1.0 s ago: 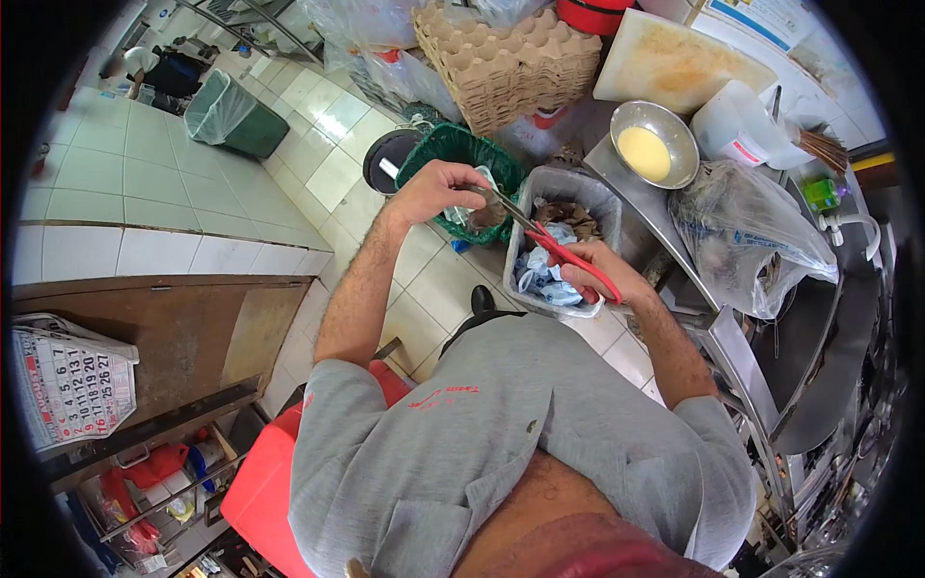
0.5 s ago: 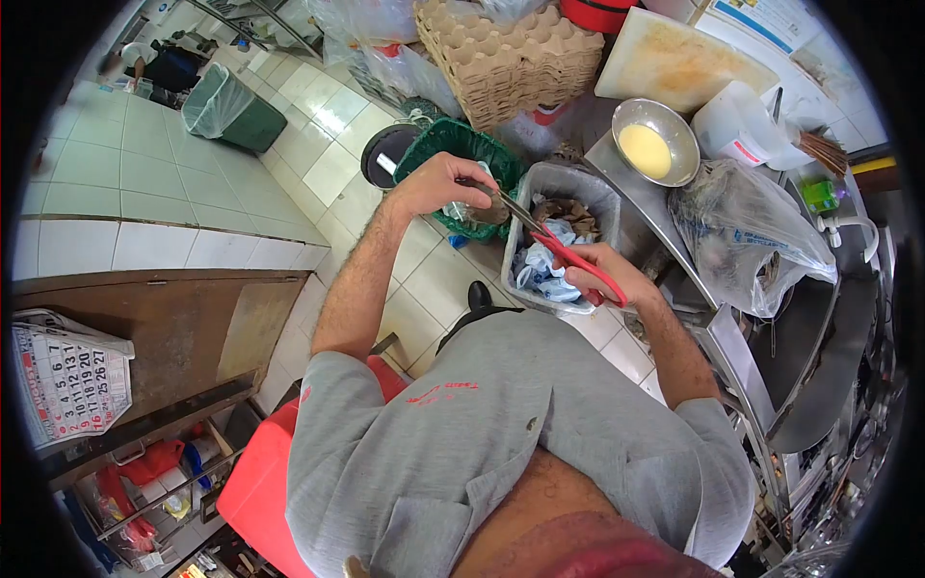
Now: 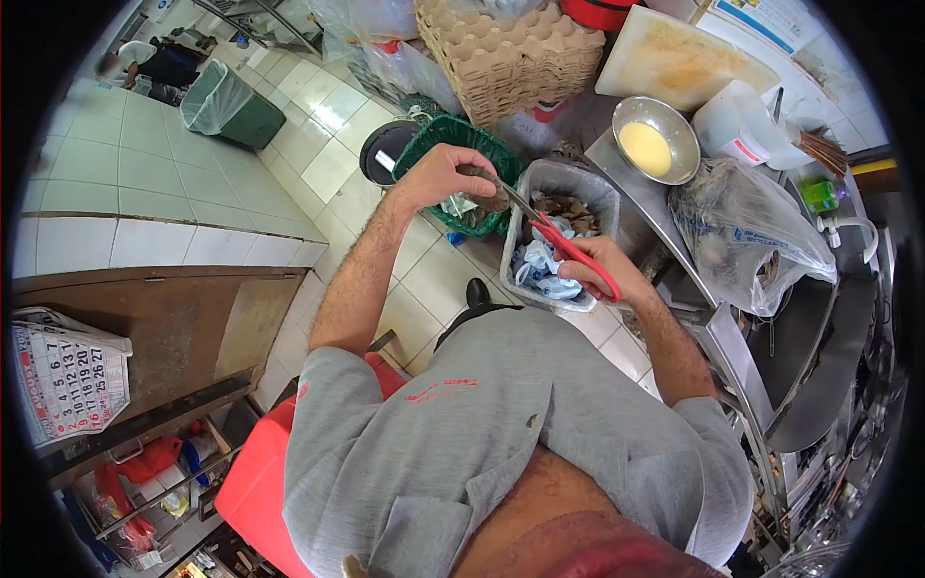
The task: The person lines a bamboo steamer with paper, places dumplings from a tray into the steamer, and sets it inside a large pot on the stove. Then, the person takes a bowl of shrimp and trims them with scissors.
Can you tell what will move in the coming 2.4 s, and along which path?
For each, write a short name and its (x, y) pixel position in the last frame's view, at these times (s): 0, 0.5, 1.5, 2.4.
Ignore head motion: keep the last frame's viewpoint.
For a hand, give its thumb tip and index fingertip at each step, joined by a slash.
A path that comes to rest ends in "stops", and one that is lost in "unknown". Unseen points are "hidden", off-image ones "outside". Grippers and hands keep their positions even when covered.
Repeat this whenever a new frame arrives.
red-handled scissors: (549, 234) (555, 238) (563, 242) (613, 235)
raw gray shrimp: (490, 198) (496, 208) (508, 214) (461, 227)
left hand: (489, 192)/(492, 179) (496, 203)/(499, 190) (507, 212)/(509, 201) (441, 230)/(439, 225)
right hand: (557, 272)/(560, 265) (567, 271)/(567, 275) (562, 269)/(575, 276) (605, 262)/(607, 261)

